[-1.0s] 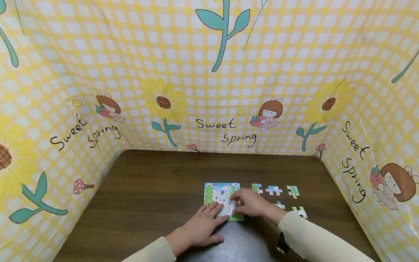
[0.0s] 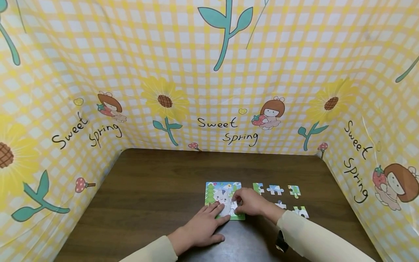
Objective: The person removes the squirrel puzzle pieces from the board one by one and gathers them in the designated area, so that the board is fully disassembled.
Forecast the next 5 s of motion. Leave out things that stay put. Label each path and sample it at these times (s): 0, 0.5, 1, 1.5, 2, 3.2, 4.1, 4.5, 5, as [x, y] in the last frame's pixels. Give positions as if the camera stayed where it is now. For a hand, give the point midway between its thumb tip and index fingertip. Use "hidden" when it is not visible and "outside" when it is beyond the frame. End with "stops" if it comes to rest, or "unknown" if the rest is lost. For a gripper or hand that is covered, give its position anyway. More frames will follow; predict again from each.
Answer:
corner puzzle piece with squirrel tail and grass: [237, 213] [237, 212] [262, 211] [297, 224] [306, 231] stops
right hand: [226, 205] [228, 201] [255, 203] [285, 214] [294, 222] [285, 212] [220, 203] [216, 205] [216, 205]

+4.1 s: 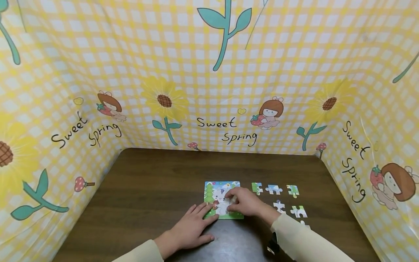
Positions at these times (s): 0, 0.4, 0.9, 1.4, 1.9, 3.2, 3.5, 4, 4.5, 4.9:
white puzzle piece with squirrel body: [223, 213] [222, 212] [222, 212] [223, 211] [224, 211] [279, 220] [281, 228] stops
right hand: [219, 202] [215, 205] [215, 205] [217, 207] [219, 209] [271, 215] [273, 222] [270, 223] [271, 223] [249, 204]

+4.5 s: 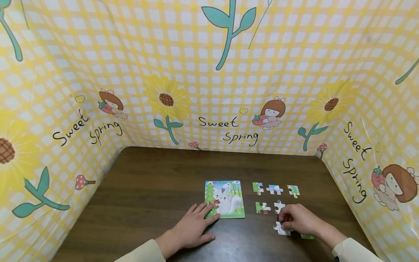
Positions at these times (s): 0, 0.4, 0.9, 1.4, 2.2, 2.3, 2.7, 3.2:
corner puzzle piece with tree trunk and grass: [211, 212] [211, 212] [211, 212] [211, 209] [213, 207] [213, 207] [228, 206] [261, 217]
right hand: [272, 223] [250, 204] [211, 202] [208, 205] [208, 201] [209, 201] [220, 200] [254, 210]

